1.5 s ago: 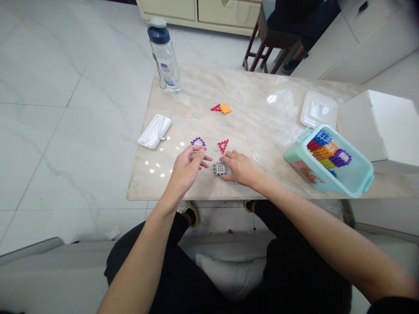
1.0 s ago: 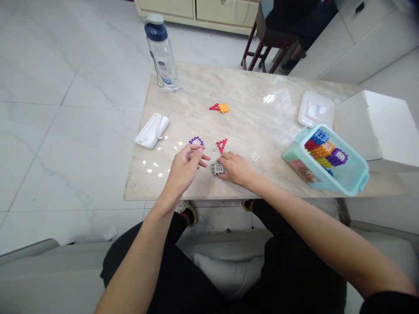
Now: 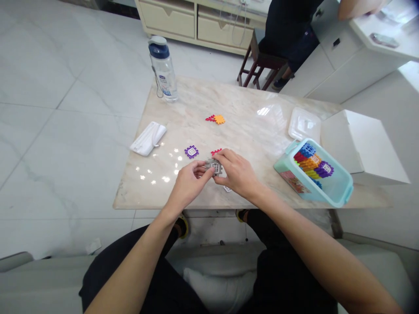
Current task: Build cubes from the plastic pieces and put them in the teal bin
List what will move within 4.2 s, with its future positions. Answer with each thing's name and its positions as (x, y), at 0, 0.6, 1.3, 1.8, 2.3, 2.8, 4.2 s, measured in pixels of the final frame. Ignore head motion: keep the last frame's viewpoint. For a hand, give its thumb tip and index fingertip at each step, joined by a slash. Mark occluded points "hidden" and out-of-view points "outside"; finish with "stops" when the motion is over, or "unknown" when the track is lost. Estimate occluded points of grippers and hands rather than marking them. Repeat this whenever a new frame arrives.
grey square tile with white grid: (214, 167) (238, 157) (330, 154) (324, 154) (325, 154) (321, 159) (321, 159)
left hand: (216, 169)/(210, 165) (231, 158)/(221, 157) (252, 161)/(241, 160) (252, 164)/(241, 161) (247, 161)/(237, 158) (187, 222)/(181, 209) outside
right hand: (217, 174)/(211, 161) (238, 164)/(236, 149) (321, 159)/(328, 151) (318, 159)/(325, 150) (317, 157)/(322, 150) (314, 158)/(316, 141) (284, 244)/(280, 224)

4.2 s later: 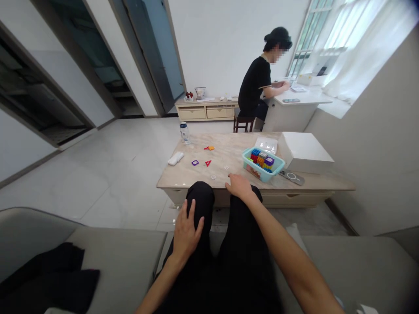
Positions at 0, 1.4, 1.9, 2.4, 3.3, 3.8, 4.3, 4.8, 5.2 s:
purple square tile: (195, 162) (195, 162) (195, 162) (195, 162) (195, 162) (199, 165) (208, 177) stops
orange square tile: (211, 148) (211, 148) (211, 148) (211, 148) (211, 148) (211, 148) (218, 172) (221, 172) (223, 173)
red triangle tile: (207, 148) (207, 148) (207, 148) (205, 157) (214, 165) stops
left hand: (200, 218)/(194, 201) (190, 207)/(181, 190) unknown
right hand: (227, 184)/(229, 179) (213, 167)/(213, 160) (211, 153)/(212, 146) (207, 159)/(205, 158) (232, 172)/(228, 168) (231, 171)/(226, 167) (220, 168)/(216, 167) (217, 170)/(217, 168) (220, 171)/(221, 169)

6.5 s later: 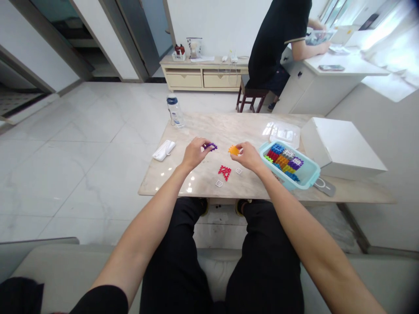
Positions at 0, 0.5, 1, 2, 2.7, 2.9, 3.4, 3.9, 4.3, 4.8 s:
purple square tile: (210, 146) (218, 142) (237, 143) (228, 145) (233, 156) (236, 156) (237, 155) (237, 153) (237, 151) (237, 147)
orange square tile: (234, 151) (225, 141) (245, 142) (235, 144) (235, 157) (236, 156) (237, 155) (238, 153) stops
left hand: (211, 147)/(211, 146) (219, 142)/(220, 142) (237, 144)/(239, 142) (231, 147)/(224, 140) (236, 153)/(235, 154) (239, 152)/(238, 156) (242, 154)/(240, 154) (242, 154)/(239, 151) (241, 153)/(238, 149) (237, 145)/(242, 151)
right hand: (231, 156)/(235, 149) (226, 140)/(222, 142) (250, 140)/(244, 143) (238, 142)/(233, 148) (236, 163)/(237, 152) (236, 163)/(238, 153) (238, 161)/(239, 154) (236, 159)/(238, 149) (236, 157)/(237, 146) (234, 156)/(236, 143)

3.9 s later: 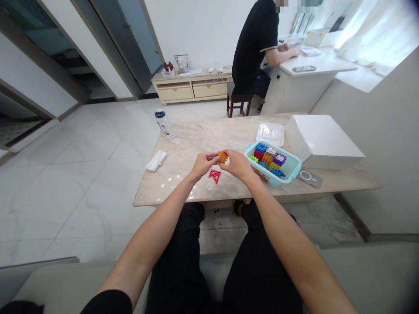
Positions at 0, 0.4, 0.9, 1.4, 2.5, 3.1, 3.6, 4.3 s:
purple square tile: (219, 157) (218, 156) (217, 152) (217, 150) (220, 150) (219, 147) (217, 148) (216, 148)
left hand: (222, 157)/(222, 155) (221, 157)/(221, 154) (216, 151)/(223, 155) (217, 151)/(223, 154) (222, 155)/(222, 161) (216, 150)/(220, 156) stops
right hand: (220, 163)/(221, 154) (219, 161)/(220, 151) (216, 161)/(217, 149) (217, 160)/(217, 146) (220, 158)/(221, 146) (221, 156)/(223, 145) (218, 157)/(218, 146) (218, 157)/(216, 145)

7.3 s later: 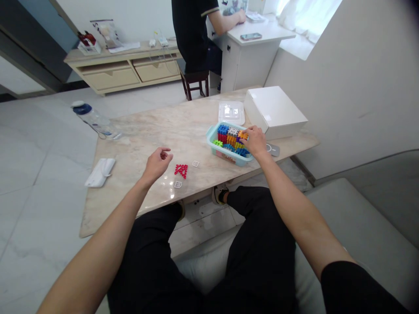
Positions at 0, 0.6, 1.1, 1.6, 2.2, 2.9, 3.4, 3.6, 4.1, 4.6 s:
left hand: (172, 155)/(171, 151) (173, 155)/(173, 154) (175, 156)/(176, 156) (176, 157)/(177, 157) (180, 183)/(174, 178) (187, 176)/(179, 164) (183, 178)/(182, 167) (184, 178)/(182, 167) (182, 178)/(183, 167) (181, 175)/(179, 163)
right hand: (241, 139)/(242, 134) (243, 140)/(244, 134) (243, 140)/(244, 134) (248, 130)/(248, 129) (207, 145)/(204, 146) (195, 151)/(195, 152) (194, 152)/(194, 153) (194, 153)/(195, 153) (194, 156)/(195, 157) (195, 166)/(196, 164)

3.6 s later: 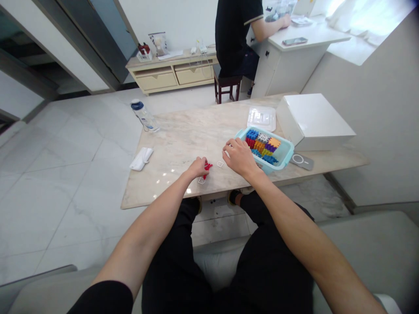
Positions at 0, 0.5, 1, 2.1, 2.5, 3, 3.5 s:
red triangle tile: (208, 168) (208, 167) (209, 164) (202, 163) (201, 165) (200, 167) (203, 154)
red triangle tile: (206, 165) (206, 165) (204, 164) (192, 164) (183, 161) (180, 161) (186, 157)
left hand: (208, 174)/(207, 164) (206, 174)/(208, 164) (205, 171)/(205, 160) (192, 168)/(194, 166) (184, 165)/(187, 161) (181, 162)/(183, 160) (189, 156)/(188, 157)
right hand: (224, 152)/(223, 153) (223, 155)/(224, 156) (222, 164)/(222, 163) (207, 163)/(206, 160) (200, 164)/(199, 163) (203, 164)/(202, 164) (204, 155)/(209, 157)

